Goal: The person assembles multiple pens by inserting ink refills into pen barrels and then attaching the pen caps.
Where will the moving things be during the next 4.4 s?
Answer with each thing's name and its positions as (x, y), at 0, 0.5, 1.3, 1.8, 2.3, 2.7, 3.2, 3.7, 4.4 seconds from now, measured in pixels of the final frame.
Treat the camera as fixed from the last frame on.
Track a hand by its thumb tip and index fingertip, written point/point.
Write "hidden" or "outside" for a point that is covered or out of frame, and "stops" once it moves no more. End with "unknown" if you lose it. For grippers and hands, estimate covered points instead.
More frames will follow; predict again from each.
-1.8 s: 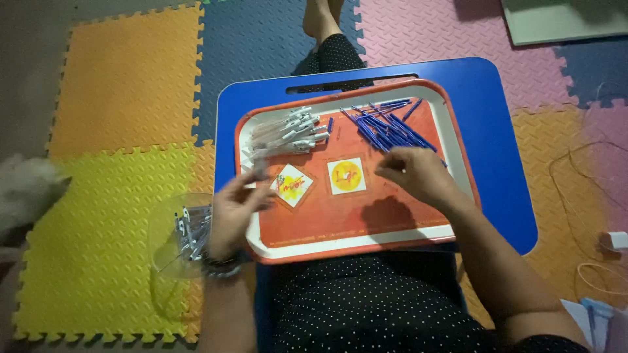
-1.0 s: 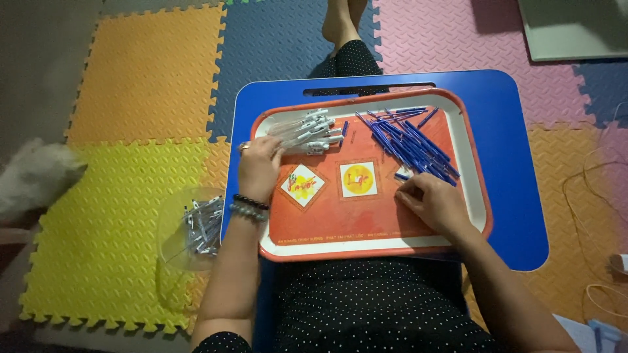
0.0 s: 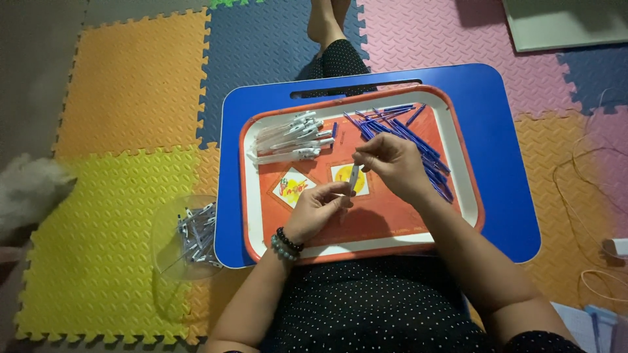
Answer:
blue ink refill: hidden hidden (377, 127) (373, 126) (363, 138) (372, 183) (372, 162) (371, 137) hidden
right hand: (358, 156)/(360, 150) (359, 166)/(361, 158) (375, 143)/(380, 138) (376, 126)/(374, 124) (366, 139)/(364, 138) (383, 161)/(381, 159) (372, 174)/(370, 175) (377, 137)/(382, 125) (398, 185)/(400, 181)

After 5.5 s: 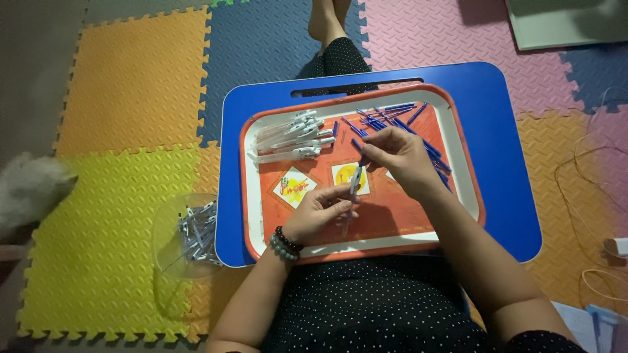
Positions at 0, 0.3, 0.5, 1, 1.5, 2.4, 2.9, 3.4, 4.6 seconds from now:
clear pen barrel with white clip: (351, 198) (349, 200) (349, 200) (347, 202) (346, 202) (180, 206) (182, 216) hidden hidden
blue pen cap: (362, 159) (358, 163) (358, 161) (356, 162) (355, 163) (171, 187) hidden hidden hidden
left hand: (347, 201)/(354, 187) (345, 201)/(351, 185) (344, 201)/(350, 185) (343, 201)/(349, 185) (342, 201)/(348, 185) (185, 215)/(178, 206) (190, 211)/(181, 204) (239, 162)/(236, 146) (324, 168)/(321, 146)
right hand: (368, 149)/(367, 139) (363, 154)/(363, 150) (363, 154)/(362, 155) (363, 159)/(359, 158) (361, 160)/(359, 162) (273, 211)/(269, 208) (263, 236)/(263, 226) (290, 225)/(288, 225) (429, 174)/(422, 175)

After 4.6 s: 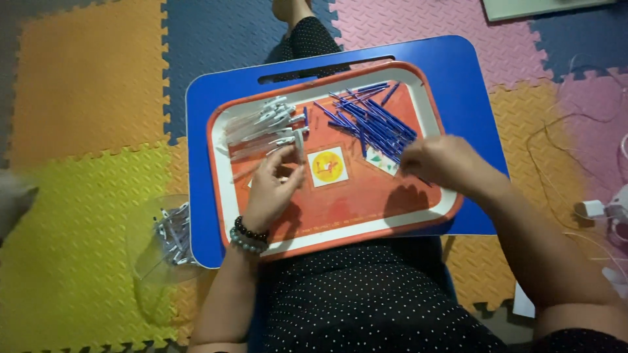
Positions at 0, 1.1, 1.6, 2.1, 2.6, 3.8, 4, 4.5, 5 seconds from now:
clear pen barrel with white clip: (298, 152) (330, 192) (329, 191) (322, 189) (324, 190) (313, 183) (319, 190) stops
blue ink refill: hidden hidden hidden (331, 115) (326, 130) hidden hidden hidden hidden
blue pen cap: (363, 146) hidden hidden hidden hidden (324, 150) (329, 141) (329, 147) (327, 158)
left hand: (302, 171)/(297, 148) (329, 198)/(333, 179) (330, 198)/(334, 181) (324, 190)/(324, 171) (326, 193)/(327, 173) (315, 186)/(313, 167) (320, 193)/(321, 173) stops
right hand: (409, 168)/(403, 169) (334, 159)/(336, 156) (346, 141)/(346, 135) (333, 121)/(336, 120) (335, 94)/(331, 86) (330, 157)/(324, 134) (327, 146)/(326, 119) (325, 151)/(328, 130) (329, 151)/(331, 147)

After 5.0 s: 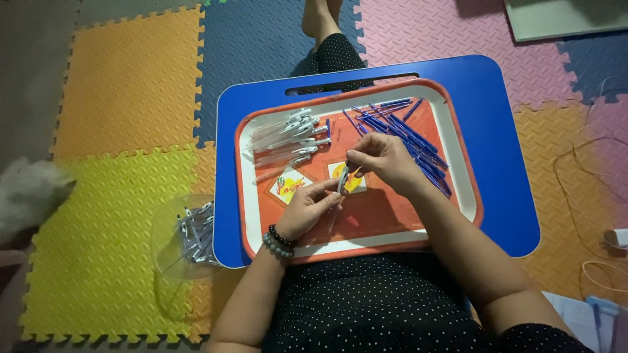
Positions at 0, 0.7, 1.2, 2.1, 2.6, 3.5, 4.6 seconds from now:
left hand: (338, 196)/(343, 180) (336, 197)/(341, 180) (338, 196)/(343, 181) (337, 197)/(344, 185) (340, 201)/(345, 186) (337, 201)/(342, 187) (241, 176)/(240, 168)
right hand: (350, 154)/(352, 151) (347, 158)/(350, 163) (346, 161)/(351, 166) (347, 160)/(352, 167) (344, 162)/(355, 169) (345, 161)/(352, 168) (366, 153)/(367, 155)

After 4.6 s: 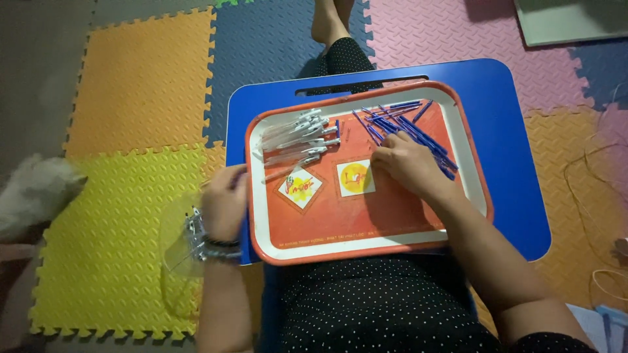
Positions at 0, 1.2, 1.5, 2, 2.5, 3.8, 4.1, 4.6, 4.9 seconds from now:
clear pen barrel with white clip: (293, 170) (353, 182) (350, 180) (338, 179) (342, 179) (343, 187) (344, 193) (347, 197) (348, 198)
blue ink refill: hidden hidden hidden hidden hidden hidden (376, 114) (367, 127) (362, 134)
left hand: (248, 175)/(247, 167) (355, 197)/(352, 175) (350, 190)/(350, 175) (340, 184)/(335, 166) (345, 186)/(343, 169) (343, 187)/(338, 159) (346, 191)/(334, 151) (350, 196)/(344, 162) (350, 197)/(346, 165)
right hand: (373, 153)/(373, 155) (363, 156)/(366, 148) (362, 161)/(362, 160) (358, 119)/(363, 117) (359, 113)/(363, 83) (389, 119)/(393, 114) (389, 114)/(393, 112) (366, 133)/(381, 90) (363, 137)/(375, 94)

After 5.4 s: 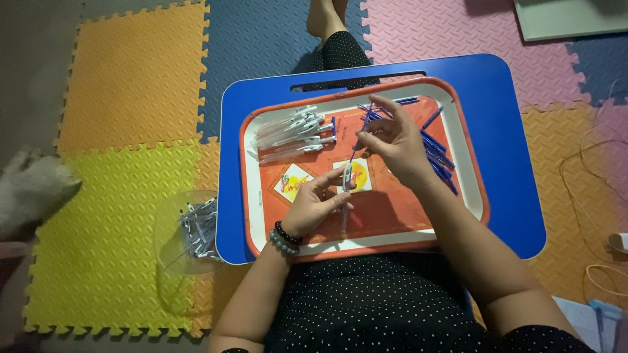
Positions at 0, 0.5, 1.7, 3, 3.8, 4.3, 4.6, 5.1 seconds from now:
clear pen barrel with white clip: (346, 197) (329, 180) (344, 190) (344, 188) (338, 190) (184, 196) hidden hidden
blue pen cap: (334, 126) (334, 126) (361, 149) (354, 156) (351, 157) (183, 178) hidden hidden
left hand: (349, 196)/(346, 167) (328, 178)/(320, 153) (344, 193)/(341, 166) (343, 190)/(344, 173) (339, 188)/(342, 174) (189, 209)/(181, 201) (240, 167)/(242, 159) (293, 170)/(296, 162)
right hand: (361, 137)/(372, 94) (386, 129)/(386, 125) (362, 134)/(363, 123) (356, 149)/(358, 152) (356, 149)/(355, 151) (367, 134)/(367, 129) (341, 114)/(343, 117) (345, 114)/(348, 114)

